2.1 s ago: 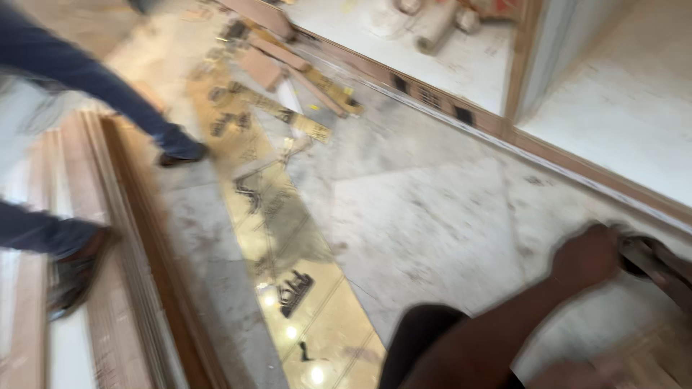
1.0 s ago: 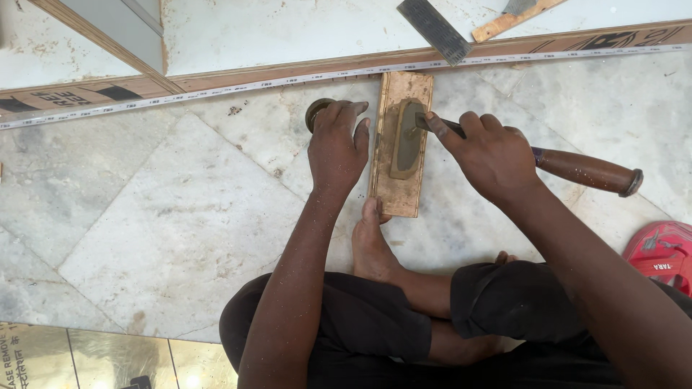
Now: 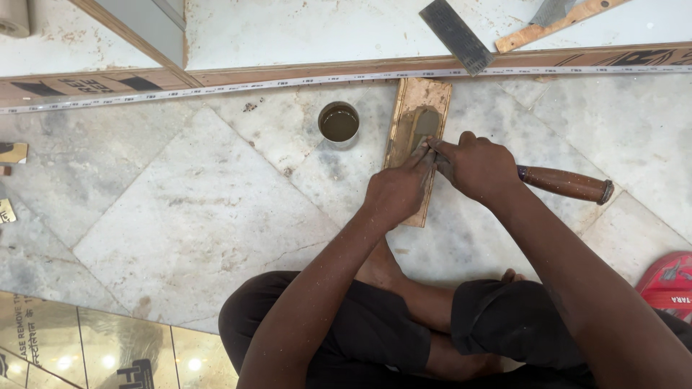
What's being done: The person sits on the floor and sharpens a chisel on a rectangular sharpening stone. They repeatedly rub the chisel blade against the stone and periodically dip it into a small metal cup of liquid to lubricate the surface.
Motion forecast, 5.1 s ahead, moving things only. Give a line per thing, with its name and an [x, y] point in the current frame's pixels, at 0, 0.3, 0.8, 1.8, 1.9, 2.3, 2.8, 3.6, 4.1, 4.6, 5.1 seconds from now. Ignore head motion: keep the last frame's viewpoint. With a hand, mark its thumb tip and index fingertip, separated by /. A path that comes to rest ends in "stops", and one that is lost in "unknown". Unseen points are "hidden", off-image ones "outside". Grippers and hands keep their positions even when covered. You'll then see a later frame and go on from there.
wooden-handled chisel: [512, 171] [514, 190] [509, 177] [507, 152] [508, 184] [508, 174] [517, 202] [520, 191] [520, 195] [515, 202] [517, 204]
left hand: [416, 182]/[429, 153] [416, 184]/[427, 149] [433, 181]/[427, 146] [427, 165]/[430, 126] [421, 183]/[426, 143] [426, 177]/[432, 140] [428, 212]/[436, 158] [436, 199]/[440, 148] [431, 201]/[435, 146] [425, 213]/[431, 163] [420, 213]/[431, 167]
right hand: [437, 167]/[432, 145] [438, 165]/[432, 143] [438, 160]/[432, 138] [439, 139]/[434, 119] [439, 157]/[433, 140] [444, 152]/[438, 131] [447, 168]/[439, 147] [451, 160]/[444, 139] [448, 162]/[439, 140] [443, 172]/[434, 155] [443, 175]/[434, 155]

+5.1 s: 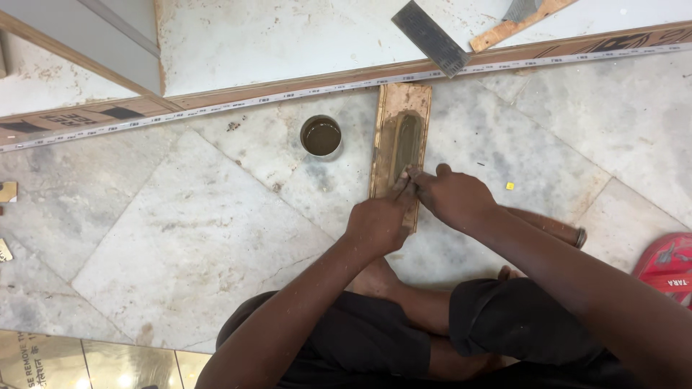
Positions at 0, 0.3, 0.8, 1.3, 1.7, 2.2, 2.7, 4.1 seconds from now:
wooden-handled chisel: [496, 207] [495, 182] [495, 201] [493, 217] [497, 198] [498, 211] [493, 213] [502, 191]
left hand: [404, 223]/[411, 178] [410, 199]/[413, 156] [400, 198]/[409, 160] [401, 218]/[408, 182] [408, 204]/[409, 160] [409, 215]/[411, 169] [405, 211]/[410, 169] [419, 206]/[417, 158]
right hand: [423, 184]/[414, 166] [425, 166]/[417, 153] [425, 176]/[412, 153] [424, 190]/[411, 167] [426, 171]/[414, 155] [429, 184]/[414, 160] [430, 183]/[414, 158] [430, 173]/[420, 154]

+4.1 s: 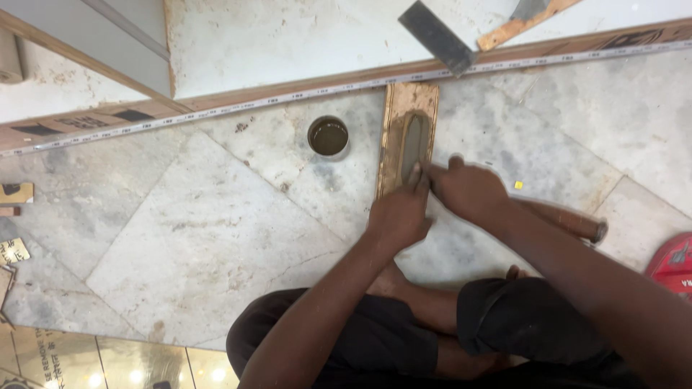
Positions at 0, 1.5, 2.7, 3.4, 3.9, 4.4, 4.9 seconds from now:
wooden-handled chisel: [510, 202] [503, 221] [503, 187] [504, 214] [480, 162] [435, 158] [441, 162]
small metal cup: [328, 137] [328, 137] [328, 137] [328, 137] [328, 137] [343, 136] [355, 143]
left hand: [425, 215]/[424, 166] [428, 228]/[422, 186] [413, 197]/[421, 165] [417, 200]/[420, 175] [362, 161]/[347, 126] [333, 139]/[330, 121] [344, 140]/[347, 123]
right hand: [437, 181]/[427, 161] [433, 198]/[424, 173] [436, 175]/[426, 158] [436, 184]/[428, 168] [406, 151]/[403, 121] [369, 158]/[357, 131] [378, 166]/[366, 140]

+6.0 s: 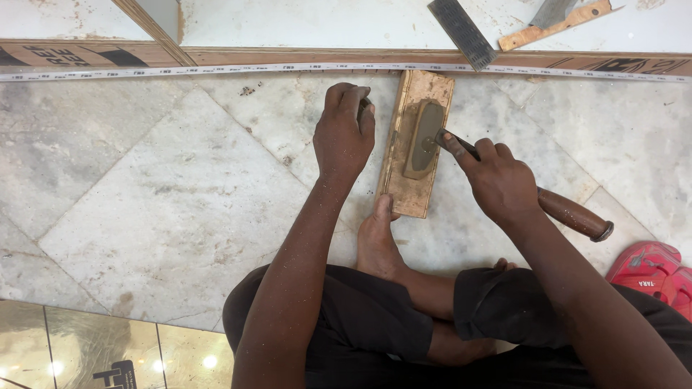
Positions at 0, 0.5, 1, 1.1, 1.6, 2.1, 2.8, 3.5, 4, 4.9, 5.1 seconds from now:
wooden-handled chisel: [521, 188] [510, 185] [519, 174] [519, 173] [524, 170] [524, 197] [526, 154] [521, 174] [517, 161] [518, 148] [517, 186]
left hand: [368, 108]/[365, 93] [431, 176]/[435, 148] [432, 193]/[435, 153] [431, 192]/[434, 153] [426, 173]/[433, 140] [427, 203]/[439, 161] [435, 170]/[441, 130] [424, 196]/[433, 152] [425, 168]/[435, 127] [430, 165]/[437, 120] [428, 194]/[435, 148]
right hand: [473, 167]/[445, 137] [450, 168]/[445, 136] [447, 164]/[440, 142] [448, 163]/[440, 142] [452, 149]/[439, 132] [455, 170]/[443, 153] [462, 140]/[451, 123] [451, 156]/[439, 138] [453, 139]/[444, 121] [452, 129]/[444, 114] [451, 158]/[438, 136]

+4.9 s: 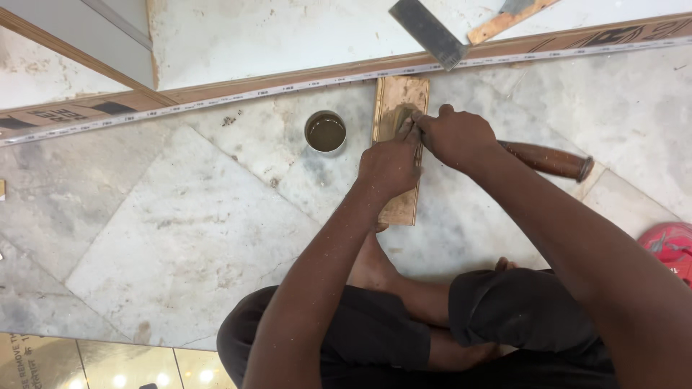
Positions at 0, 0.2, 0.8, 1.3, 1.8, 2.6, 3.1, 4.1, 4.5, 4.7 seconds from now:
wooden-handled chisel: [500, 147] [501, 187] [500, 157] [498, 150] [496, 148] [499, 182] [501, 185] [505, 191] [504, 194] [499, 165]
left hand: [410, 172]/[413, 124] [409, 202]/[413, 154] [409, 178]/[412, 137] [405, 168]/[411, 126] [402, 161]/[412, 126] [404, 187]/[410, 150] [410, 195]/[412, 149] [405, 191]/[411, 154] [401, 196]/[412, 158] [409, 164]/[414, 134]
right hand: [428, 133]/[421, 118] [430, 163]/[416, 140] [429, 146]/[421, 131] [426, 137]/[418, 119] [428, 133]/[421, 117] [428, 160]/[417, 140] [429, 160]/[419, 142] [429, 164]/[420, 146] [428, 168]/[419, 149] [430, 144]/[425, 129]

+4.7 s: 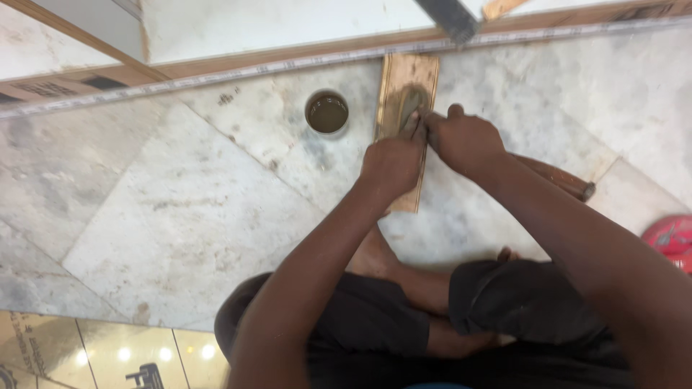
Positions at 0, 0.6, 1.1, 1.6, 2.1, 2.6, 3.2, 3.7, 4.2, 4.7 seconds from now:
wooden-handled chisel: [504, 158] [509, 140] [505, 135] [502, 142] [500, 146] [513, 143] [485, 213] [450, 196] [423, 60] [397, 56]
left hand: [412, 156]/[417, 125] [420, 147]/[424, 115] [413, 135]/[420, 106] [415, 145]/[414, 118] [413, 149]/[415, 118] [424, 150]/[432, 123] [446, 191]/[444, 174] [417, 163]/[414, 165] [315, 115]/[301, 100] [328, 115]/[318, 99]
right hand: [433, 136]/[429, 119] [438, 120]/[429, 101] [432, 121]/[425, 100] [429, 127]/[422, 106] [430, 130]/[422, 114] [443, 121]/[439, 101] [505, 159]/[458, 172] [462, 149]/[429, 159] [355, 109]/[353, 95] [352, 104]/[356, 89]

